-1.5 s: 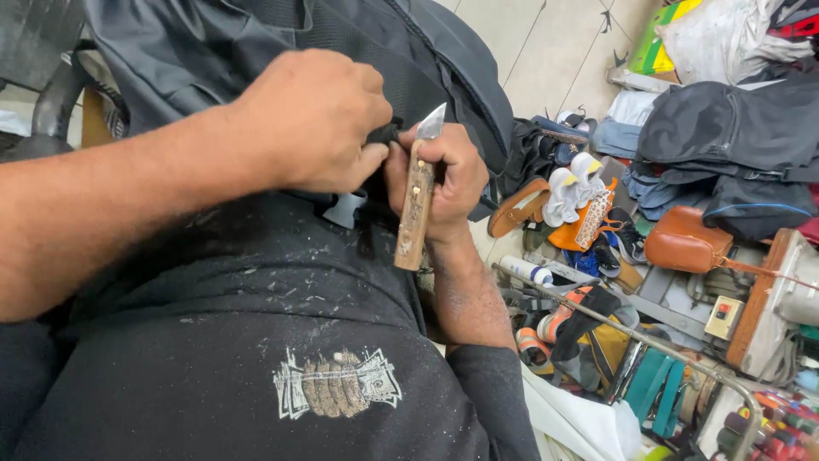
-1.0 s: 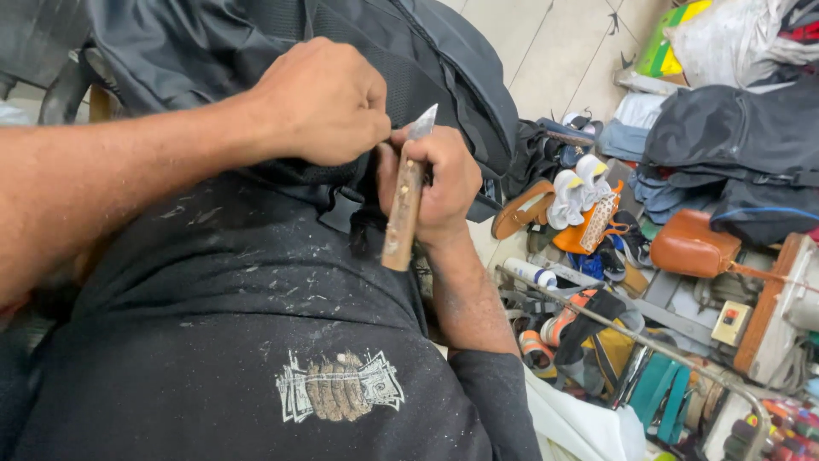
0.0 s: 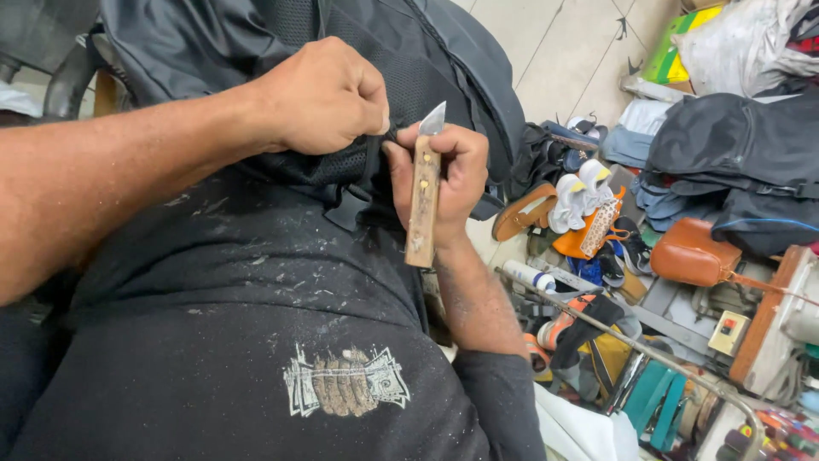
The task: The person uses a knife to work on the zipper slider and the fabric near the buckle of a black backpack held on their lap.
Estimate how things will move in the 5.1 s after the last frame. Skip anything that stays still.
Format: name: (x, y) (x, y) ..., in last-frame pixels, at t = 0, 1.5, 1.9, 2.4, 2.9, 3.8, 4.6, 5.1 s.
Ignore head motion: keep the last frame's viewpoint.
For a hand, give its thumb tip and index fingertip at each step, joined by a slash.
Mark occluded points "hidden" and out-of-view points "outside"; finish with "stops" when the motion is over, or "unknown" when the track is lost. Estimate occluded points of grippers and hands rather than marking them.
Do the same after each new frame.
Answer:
wooden-handled knife: (424, 187) (435, 190) (455, 185) (472, 235) (415, 195) (444, 191) (442, 217) (485, 225)
black backpack: (311, 77) (304, 83) (303, 83) (322, 85) (317, 90) (316, 88) (330, 91) (324, 85)
left hand: (370, 120)/(375, 136) (381, 132)/(381, 143) (378, 125)/(379, 138) (380, 134)/(396, 118) (371, 144)/(400, 121) (373, 144)/(385, 148) (389, 136)/(398, 136) (392, 139)/(410, 122)
right hand: (393, 142)/(433, 146) (397, 156)/(440, 159) (407, 152)/(451, 147) (437, 194)/(459, 187) (395, 154)/(418, 149) (400, 159)/(433, 149) (425, 188)/(456, 183) (449, 181)/(491, 182)

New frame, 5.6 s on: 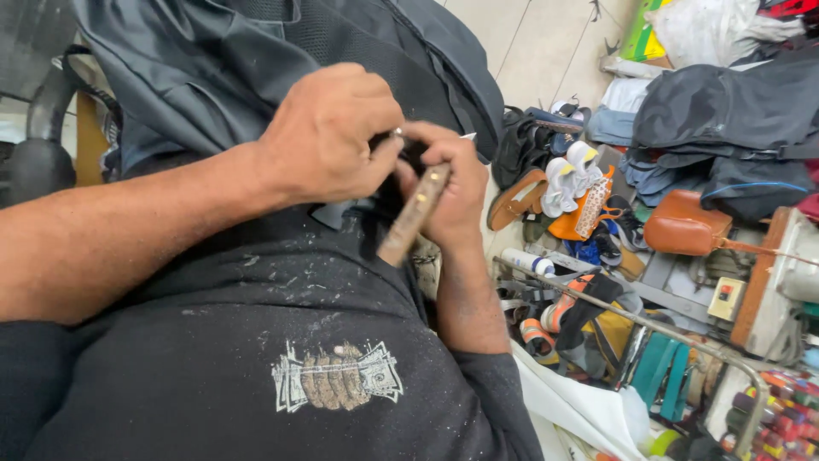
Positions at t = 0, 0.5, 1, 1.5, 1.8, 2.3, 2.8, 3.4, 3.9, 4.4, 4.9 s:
wooden-handled knife: (421, 202) (403, 200) (422, 198) (380, 210) (380, 230) (409, 215) (441, 195) (431, 224) (410, 222) (426, 233) (423, 254)
silver zipper slider: (394, 133) (345, 87) (360, 136) (362, 143) (368, 135) (379, 143) (384, 166) (378, 157) (378, 151) (399, 164) (401, 182)
left hand: (397, 131)/(381, 135) (363, 100)/(351, 101) (350, 139)/(367, 114) (348, 142)/(368, 105) (329, 126)/(362, 99) (368, 137)/(383, 126) (362, 152)/(366, 166) (377, 167)/(385, 136) (355, 165)/(403, 96) (369, 173)/(395, 96) (354, 130)/(375, 126)
right hand: (405, 155)/(433, 161) (390, 147)/(412, 162) (387, 143)/(428, 150) (366, 164)/(396, 176) (375, 165)/(396, 193) (385, 163)/(418, 170) (391, 151)/(425, 161) (391, 168)/(434, 176) (380, 171)/(417, 181) (408, 169)/(441, 186) (407, 195)/(440, 220)

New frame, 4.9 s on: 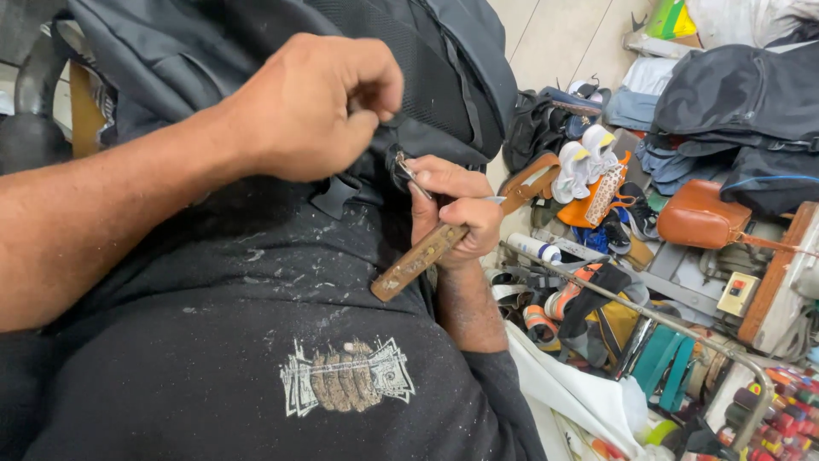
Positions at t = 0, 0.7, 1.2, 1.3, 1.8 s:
wooden-handled knife: (431, 252) (428, 259) (414, 218) (405, 208) hidden
silver zipper slider: (411, 175) (404, 176) (400, 147) (401, 140) (390, 125)
left hand: (363, 117)/(385, 114) (365, 155)/(380, 103) (367, 151)/(382, 95) (373, 141)/(393, 101) (383, 140)/(409, 132)
right hand: (417, 189)/(450, 217) (415, 189)/(444, 221) (406, 150)/(436, 176) (407, 138)/(430, 166) outside

